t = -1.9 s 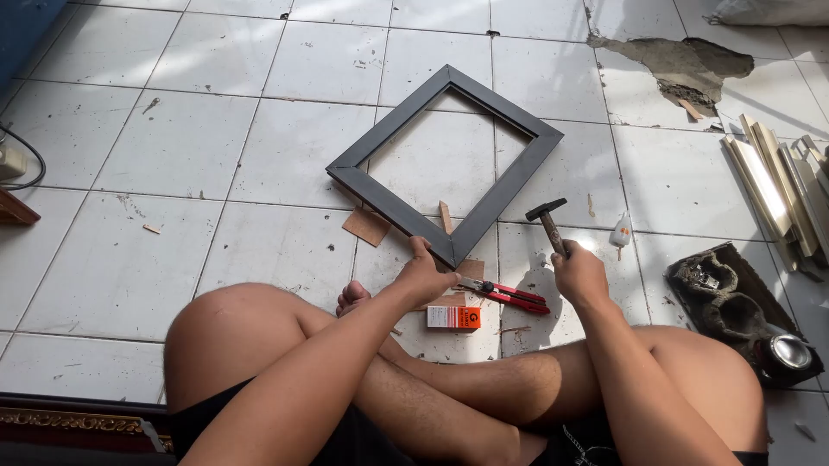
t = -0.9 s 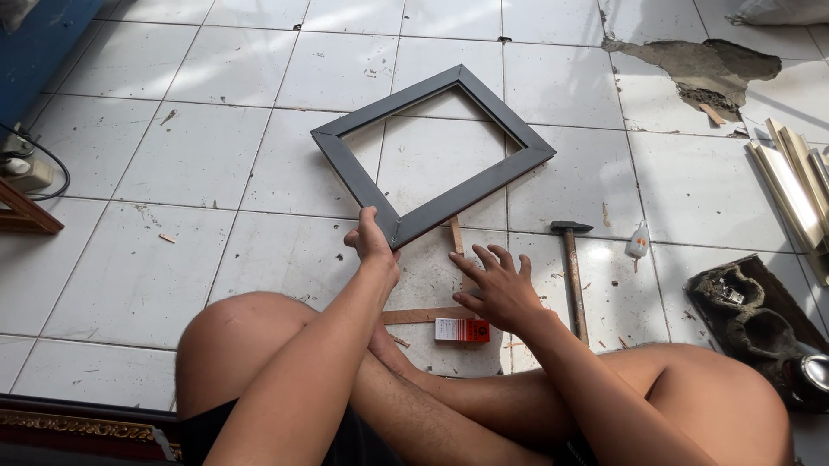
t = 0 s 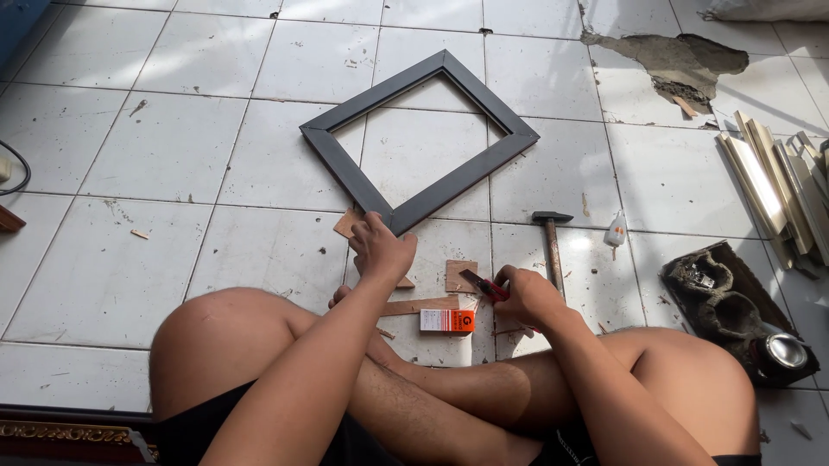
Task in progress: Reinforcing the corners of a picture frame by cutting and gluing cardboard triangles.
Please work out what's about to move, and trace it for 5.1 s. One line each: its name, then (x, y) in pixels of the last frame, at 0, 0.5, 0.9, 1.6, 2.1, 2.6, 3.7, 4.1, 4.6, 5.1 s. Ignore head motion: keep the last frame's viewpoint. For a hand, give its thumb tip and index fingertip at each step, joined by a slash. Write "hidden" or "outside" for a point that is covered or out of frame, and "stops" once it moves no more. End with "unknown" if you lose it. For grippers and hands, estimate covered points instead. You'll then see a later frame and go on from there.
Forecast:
red utility knife: (490, 287) (524, 253) (518, 247) (487, 236) (472, 232) (471, 233) (519, 274) (519, 273) (488, 235) (466, 225)
brown cardboard piece: (460, 276) (468, 281) (461, 251) (466, 247) (473, 239) (472, 240) (475, 255) (464, 236) (464, 238) (455, 234)
left hand: (408, 238)/(381, 220) (454, 291)/(466, 262) (446, 246)/(463, 222) (448, 254)/(452, 256) (454, 252)/(452, 253) (454, 255)/(451, 248) (463, 263)/(469, 248) (448, 233)/(452, 220) (453, 247)/(451, 249) (447, 241)/(445, 244)
right hand: (501, 309)/(499, 288) (517, 268)/(511, 269) (508, 260)/(503, 265) (485, 246)/(490, 262) (473, 244)/(481, 262) (468, 246)/(483, 264) (516, 266)/(512, 299) (515, 248)/(504, 263) (484, 246)/(488, 256) (462, 238)/(474, 249)

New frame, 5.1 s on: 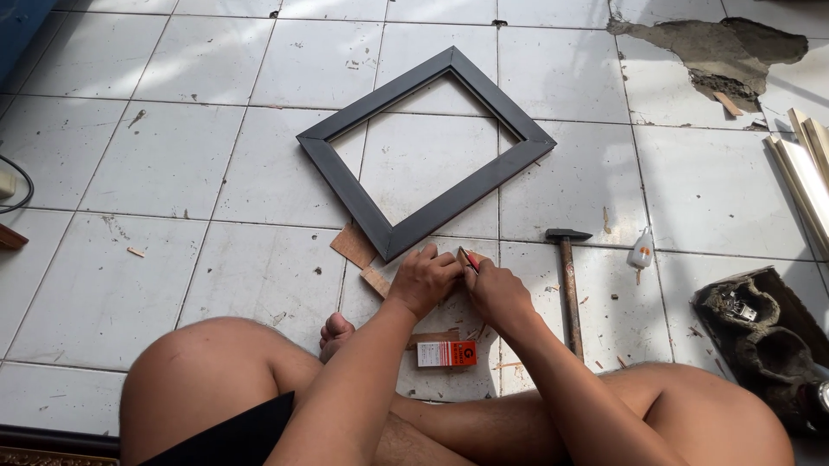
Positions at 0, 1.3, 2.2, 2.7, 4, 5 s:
red utility knife: (471, 261) (525, 298) (527, 313) (500, 316) (482, 330) (482, 330)
brown cardboard piece: (462, 261) (490, 308) (441, 305) (455, 317) (452, 296) (453, 297)
left hand: (454, 268)/(452, 271) (474, 288)/(481, 294) (445, 328)/(441, 308) (452, 302)/(454, 302) (440, 291)/(447, 304) (442, 292)/(446, 305)
right hand: (469, 268)/(483, 278) (496, 310)/(515, 294) (507, 331)/(518, 320) (470, 339)/(482, 322) (485, 340)/(495, 344) (482, 339)/(493, 344)

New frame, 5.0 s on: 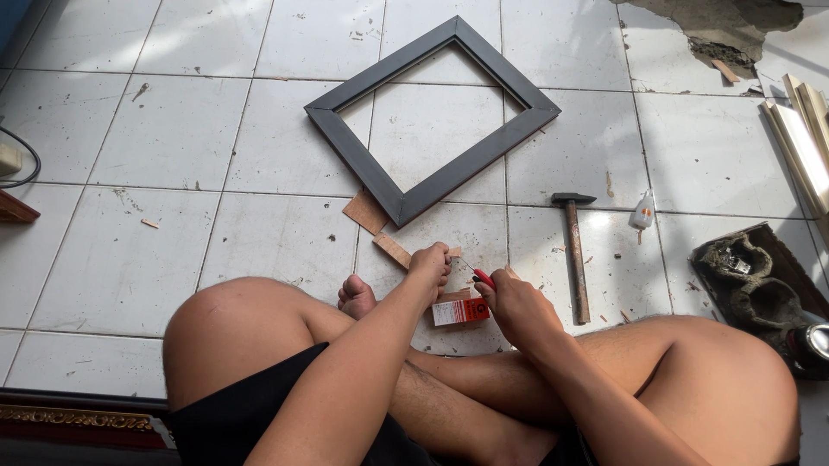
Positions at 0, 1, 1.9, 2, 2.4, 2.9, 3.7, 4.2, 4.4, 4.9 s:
red utility knife: (483, 277) (482, 275) (480, 277) (480, 275) (472, 262) (475, 259) (515, 236) (506, 242) (496, 245) (481, 267)
brown cardboard piece: (455, 252) (454, 251) (455, 252) (455, 251) (452, 256) (453, 256) (466, 238) (465, 245) (462, 241) (447, 250)
brown cardboard triangle: hidden hidden hidden hidden hidden hidden (490, 256) (497, 260) (500, 261) (507, 265)
left hand: (444, 249)/(449, 260) (443, 247)/(448, 259) (445, 247)/(448, 258) (444, 248)/(449, 260) (444, 248)/(448, 260) (444, 249)/(447, 262) (473, 233)/(460, 230) (469, 256)/(461, 250) (464, 240)/(456, 242) (434, 246)/(444, 258)
right hand: (483, 283)/(493, 290) (483, 281)/(495, 289) (480, 282)/(492, 290) (480, 280)/(491, 289) (469, 267)/(487, 277) (473, 266)/(491, 276) (498, 245)/(499, 253) (487, 261)/(491, 266) (478, 254)/(478, 263) (481, 269)/(488, 289)

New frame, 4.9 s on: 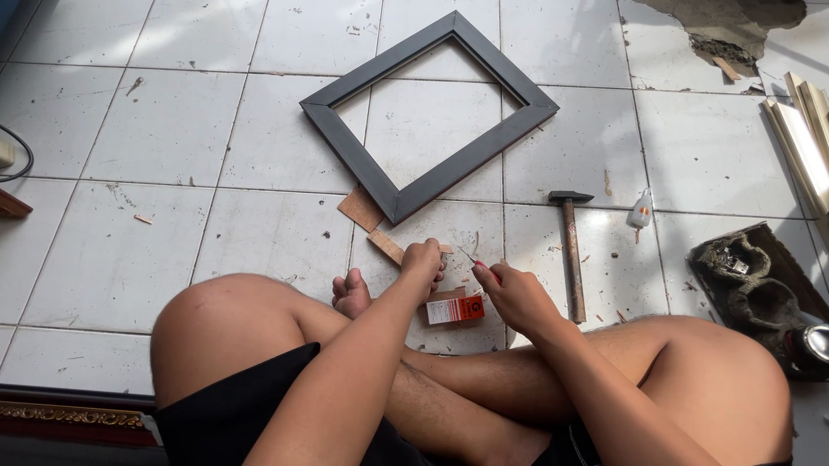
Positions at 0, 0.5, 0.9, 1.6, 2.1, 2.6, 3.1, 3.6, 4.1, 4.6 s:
red utility knife: (479, 265) (477, 276) (476, 275) (480, 272) (475, 274) (469, 266) (473, 273) (497, 258) (528, 241) (533, 247)
brown cardboard piece: (446, 249) (445, 249) (445, 249) (448, 250) (449, 249) (447, 253) (446, 251) (457, 255) (500, 240) (509, 230)
left hand: (433, 244)/(442, 257) (431, 242)/(440, 256) (431, 243)/(440, 258) (432, 244)/(444, 260) (432, 242)/(444, 259) (433, 246)/(443, 261) (432, 246)/(442, 260) (451, 242)/(453, 259) (399, 222)/(404, 208) (435, 238)/(448, 197)
right hand: (479, 268)/(486, 288) (472, 275)/(484, 291) (472, 275)/(484, 290) (475, 273)/(488, 294) (471, 274)/(483, 294) (464, 266)/(481, 286) (467, 270)/(483, 295) (485, 255)/(492, 281) (509, 243)/(512, 250) (508, 247)/(515, 251)

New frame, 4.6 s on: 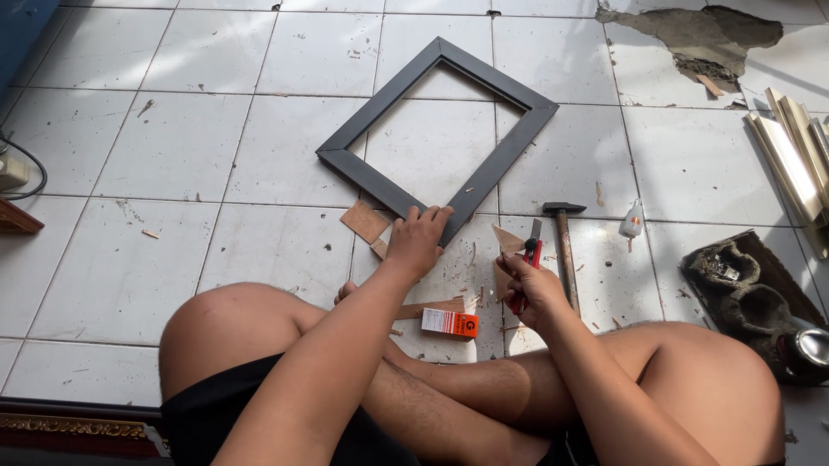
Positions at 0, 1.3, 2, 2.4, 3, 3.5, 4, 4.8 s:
red utility knife: (531, 258) (547, 286) stops
small white glue bottle: (632, 221) (632, 221) (632, 221) (634, 207) (606, 178) (504, 240) (495, 246) (499, 252)
brown cardboard piece: (508, 241) (468, 239) (459, 244) (456, 245) (461, 236) (444, 224) stops
left hand: (435, 249)/(447, 209) (453, 293)/(465, 245) (452, 276)/(461, 224) (449, 274)/(458, 225) (453, 295)/(467, 246) (450, 282)/(452, 233) stops
right hand: (507, 258)/(514, 261) (559, 254)/(574, 262) (646, 204)/(661, 213) (621, 214)/(630, 225) (588, 179)/(598, 173) (496, 249)/(508, 246) (491, 255)/(497, 252) (496, 260)/(504, 259)

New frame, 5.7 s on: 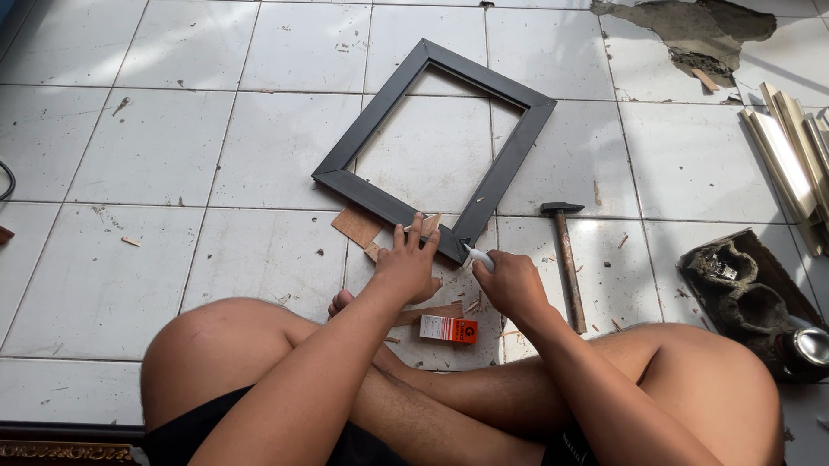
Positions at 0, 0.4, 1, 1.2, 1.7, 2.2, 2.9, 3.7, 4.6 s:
small white glue bottle: (481, 258) (462, 257) (457, 259) (461, 254) (458, 258) (551, 222) (577, 242) (584, 244) (584, 244)
brown cardboard piece: (429, 225) (427, 223) (426, 223) (425, 223) (424, 225) (423, 227) (416, 227) (417, 226) (464, 244)
left hand: (436, 281)/(432, 232) (431, 279)/(422, 230) (431, 277)/(423, 229) (430, 279)/(422, 230) (428, 264)/(419, 228) (429, 264)/(420, 229) (422, 268)/(414, 231) (402, 239)/(404, 229) (443, 250)/(456, 228)
right hand: (477, 265)/(485, 265) (461, 264)/(470, 266) (454, 264)/(464, 269) (458, 260)/(470, 265) (454, 264)/(464, 268) (545, 228)/(544, 230) (583, 257)/(606, 241) (489, 260)/(487, 247) (468, 258)/(478, 226)

